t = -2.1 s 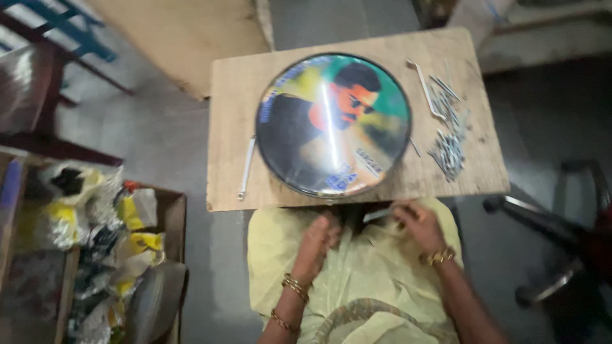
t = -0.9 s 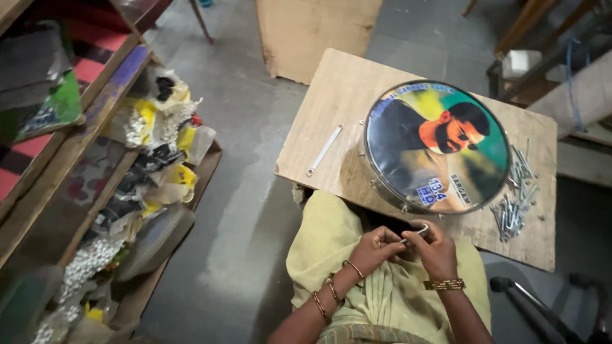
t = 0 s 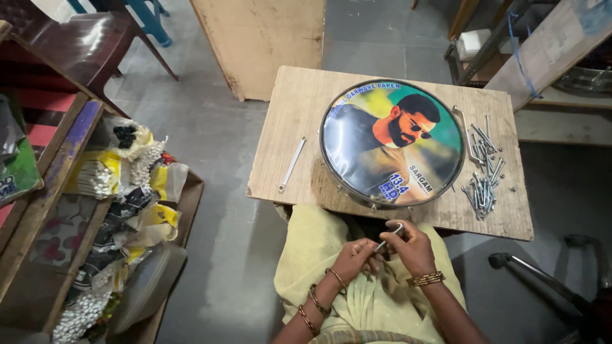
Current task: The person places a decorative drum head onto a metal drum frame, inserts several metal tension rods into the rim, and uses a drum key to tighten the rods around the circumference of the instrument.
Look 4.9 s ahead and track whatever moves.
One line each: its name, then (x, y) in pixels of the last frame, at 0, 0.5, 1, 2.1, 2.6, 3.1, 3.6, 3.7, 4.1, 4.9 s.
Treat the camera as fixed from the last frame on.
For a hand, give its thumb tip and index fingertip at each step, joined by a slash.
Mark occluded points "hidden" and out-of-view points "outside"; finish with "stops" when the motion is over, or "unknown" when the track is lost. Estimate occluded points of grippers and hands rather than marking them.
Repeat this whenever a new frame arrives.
hooked metal tension rod: (388, 238) (389, 238) (390, 237) (387, 225) (407, 196) (394, 203) (394, 212) (392, 214) (406, 200) (398, 210)
left hand: (373, 245)/(379, 250) (373, 251)/(377, 248) (377, 252)/(380, 249) (371, 236)/(381, 248) (383, 209)/(394, 221) (374, 214)/(385, 222) (379, 225)/(389, 241) (378, 231)/(380, 249) (385, 213)/(393, 217) (340, 213)/(350, 214)
right hand: (384, 235)/(387, 226) (385, 237)/(387, 227) (386, 238)/(388, 227) (390, 230)/(389, 225) (409, 199)/(407, 193) (396, 204)/(395, 200) (398, 211)/(394, 207) (396, 214)/(392, 210) (405, 202)/(404, 198) (401, 214)/(398, 208)

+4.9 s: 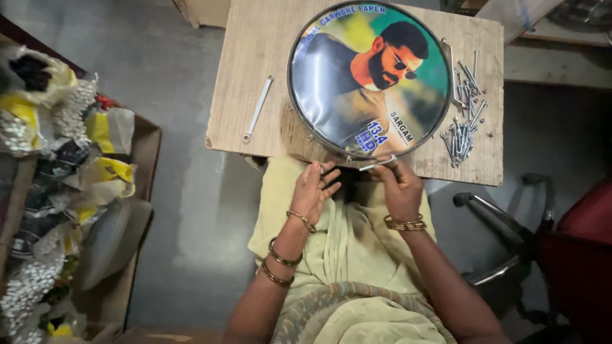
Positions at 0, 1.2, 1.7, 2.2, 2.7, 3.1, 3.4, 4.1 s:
hooked metal tension rod: (378, 163) (350, 162) (359, 148) (359, 148) (369, 153) (367, 155) (370, 154) (376, 153)
small metal nut: (321, 170) hidden hidden (356, 173) hidden hidden hidden hidden
left hand: (314, 164)/(325, 164) (330, 159)/(340, 164) (347, 171)/(344, 170) (344, 170)/(351, 177) (378, 154)/(378, 142) (371, 156)/(370, 149) (374, 153)/(372, 147) (379, 155)/(376, 148)
right hand: (380, 166)/(378, 159) (356, 166)/(356, 163) (353, 181)/(351, 173) (360, 176)/(356, 169) (352, 169)/(350, 167) (350, 171)/(348, 167) (350, 165)/(344, 160) (357, 163)/(347, 157)

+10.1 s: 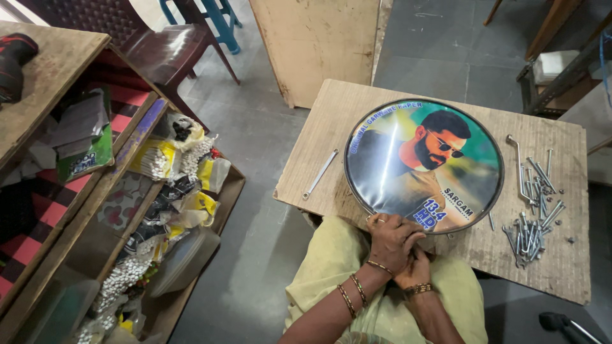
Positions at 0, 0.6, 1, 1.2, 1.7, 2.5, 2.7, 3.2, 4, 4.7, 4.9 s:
hooked metal tension rod: hidden hidden hidden hidden hidden hidden hidden hidden hidden (351, 155) (430, 103)
left hand: (423, 235)/(420, 229) (422, 235)/(419, 230) (421, 234)/(419, 230) (421, 234)/(418, 230) (420, 235)/(418, 231) (420, 232)/(417, 231) (421, 233)/(417, 232) (419, 230)/(416, 228) (407, 232)/(407, 227) (367, 179)/(368, 163) (445, 215)/(440, 188)
right hand: (416, 240)/(403, 230) (417, 239)/(404, 229) (417, 238)/(407, 227) (416, 238)/(406, 227) (415, 234)/(405, 224) (416, 233)/(405, 224) (414, 228)/(403, 218) (404, 223)/(395, 217) (395, 226)/(388, 226) (435, 245)/(432, 240) (433, 247)/(430, 241)

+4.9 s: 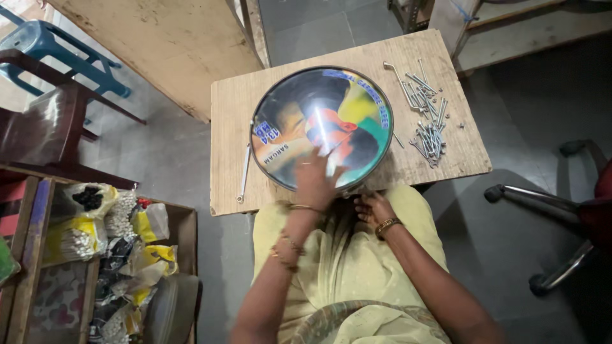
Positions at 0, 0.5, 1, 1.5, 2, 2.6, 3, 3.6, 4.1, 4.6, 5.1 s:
hooked metal tension rod: hidden hidden hidden hidden hidden (431, 164) (394, 180) (362, 208) stops
left hand: (343, 170)/(331, 148) (352, 190)/(363, 164) (354, 191)/(359, 165) (352, 185)/(356, 159) (354, 183)/(357, 155) (350, 184)/(356, 155) (351, 185)/(354, 156) (348, 180)/(353, 155) (341, 186)/(349, 173) stops
right hand: (363, 196)/(360, 191) (375, 197)/(372, 192) (433, 179)/(432, 174) (453, 172)/(453, 168) (432, 157)/(440, 147) (430, 160)/(427, 156) (395, 179)/(393, 175) (366, 211)/(361, 216) (362, 212)/(358, 213) (360, 208)/(357, 208) (362, 206)/(359, 206)

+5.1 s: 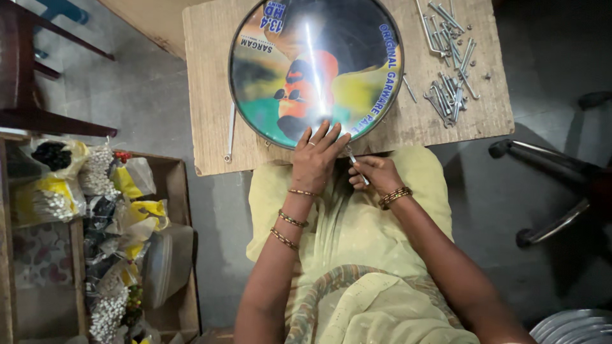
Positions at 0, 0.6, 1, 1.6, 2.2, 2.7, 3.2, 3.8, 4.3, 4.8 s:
hooked metal tension rod: (358, 166) (353, 156) (352, 153) (359, 149) (360, 151) (351, 148) stops
left hand: (334, 151)/(346, 134) (335, 152)/(347, 136) (334, 152)/(347, 136) (334, 151)/(345, 136) (338, 152)/(344, 136) (351, 149)/(347, 141) stops
right hand: (357, 164)/(354, 163) (357, 167)/(353, 158) (347, 164)/(352, 154) (354, 151)/(360, 150) (353, 154)/(357, 150) (351, 153)/(354, 149) (361, 153)/(361, 149) (360, 153)/(353, 157) stops

